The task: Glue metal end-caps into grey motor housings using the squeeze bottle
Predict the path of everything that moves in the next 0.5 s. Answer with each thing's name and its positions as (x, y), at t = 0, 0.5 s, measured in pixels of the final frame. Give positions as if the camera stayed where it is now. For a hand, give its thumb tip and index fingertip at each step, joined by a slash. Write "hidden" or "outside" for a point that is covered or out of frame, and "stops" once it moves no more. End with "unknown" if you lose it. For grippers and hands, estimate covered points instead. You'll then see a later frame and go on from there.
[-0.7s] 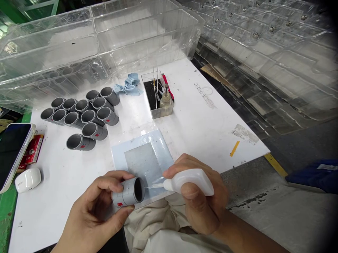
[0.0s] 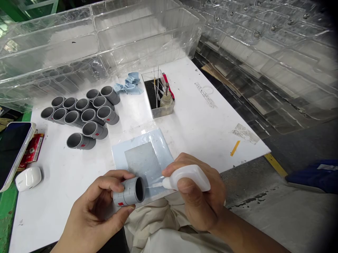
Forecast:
white glue squeeze bottle: (187, 176) (200, 179)
left hand: (127, 199)/(119, 192) (124, 199)/(113, 206)
right hand: (178, 181)/(163, 180) (191, 188)/(171, 174)

